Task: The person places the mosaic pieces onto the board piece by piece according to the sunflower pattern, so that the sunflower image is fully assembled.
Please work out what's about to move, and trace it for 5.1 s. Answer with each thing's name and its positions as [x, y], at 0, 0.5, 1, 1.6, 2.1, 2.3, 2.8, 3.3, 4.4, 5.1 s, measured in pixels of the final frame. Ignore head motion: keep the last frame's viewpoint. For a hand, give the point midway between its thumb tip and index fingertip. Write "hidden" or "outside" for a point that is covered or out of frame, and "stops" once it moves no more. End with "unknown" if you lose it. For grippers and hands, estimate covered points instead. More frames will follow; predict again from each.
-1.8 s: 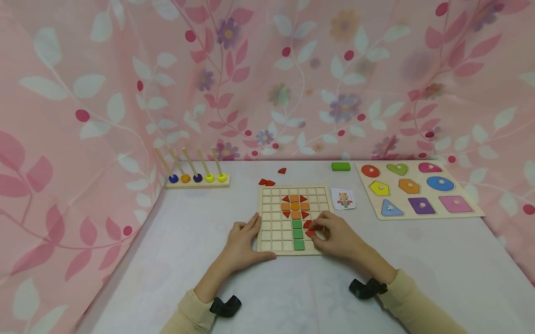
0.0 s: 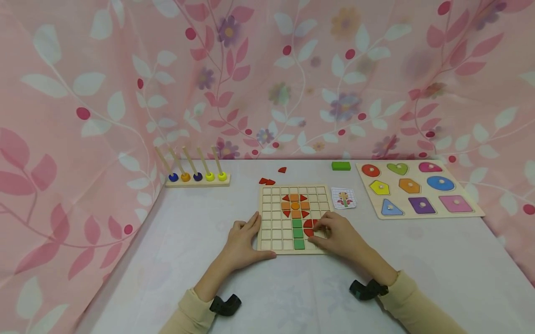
left hand: [267, 235] [267, 235] [267, 235] [267, 234] [267, 235] [267, 235] [267, 235] [266, 235] [257, 202] [262, 179]
right hand: [309, 238] [309, 237] [307, 233] [313, 234] [307, 231] [308, 232] [309, 231] [316, 226] [329, 240] [329, 240]

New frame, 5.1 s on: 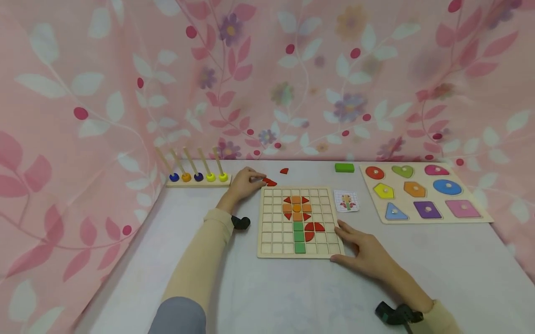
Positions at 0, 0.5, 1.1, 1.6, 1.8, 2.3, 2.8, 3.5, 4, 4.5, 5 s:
red quarter-circle mosaic piece: [266, 180] [266, 179] [263, 188] [280, 227] [279, 227] [283, 228] [286, 226] stops
left hand: [263, 180] [263, 179] [262, 190] [280, 226] [279, 223] [285, 230] stops

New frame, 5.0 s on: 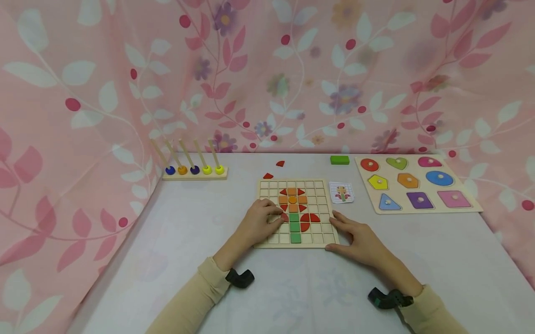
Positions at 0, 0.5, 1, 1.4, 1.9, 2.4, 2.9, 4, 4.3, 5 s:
red quarter-circle mosaic piece: [281, 163] [281, 163] [281, 163] [281, 163] [281, 163] [281, 163] [281, 163] [276, 163] [275, 166] [271, 213]
left hand: [282, 218] [282, 220] [281, 220] [275, 213] [279, 220] [279, 219] [264, 176] [280, 165] [276, 169] [273, 217]

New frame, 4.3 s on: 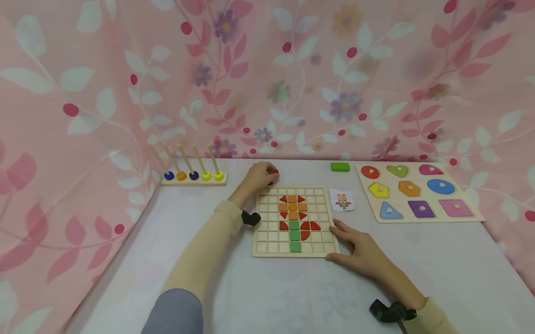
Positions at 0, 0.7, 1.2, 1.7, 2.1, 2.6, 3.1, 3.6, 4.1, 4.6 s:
red quarter-circle mosaic piece: [275, 172] [271, 220] [273, 225] stops
left hand: [276, 175] [273, 224] [276, 229] [279, 228] [283, 229] [281, 224] [267, 188] [262, 178] [265, 181] [260, 177]

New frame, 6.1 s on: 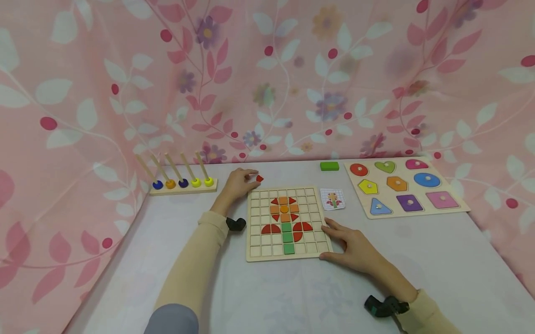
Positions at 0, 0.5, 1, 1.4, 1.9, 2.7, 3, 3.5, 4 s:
red quarter-circle mosaic piece: [259, 179] [258, 180] [258, 179] [256, 183] [264, 207] [277, 237] stops
left hand: [257, 178] [256, 180] [257, 180] [255, 184] [264, 212] [277, 239] [278, 239] [265, 226] unknown

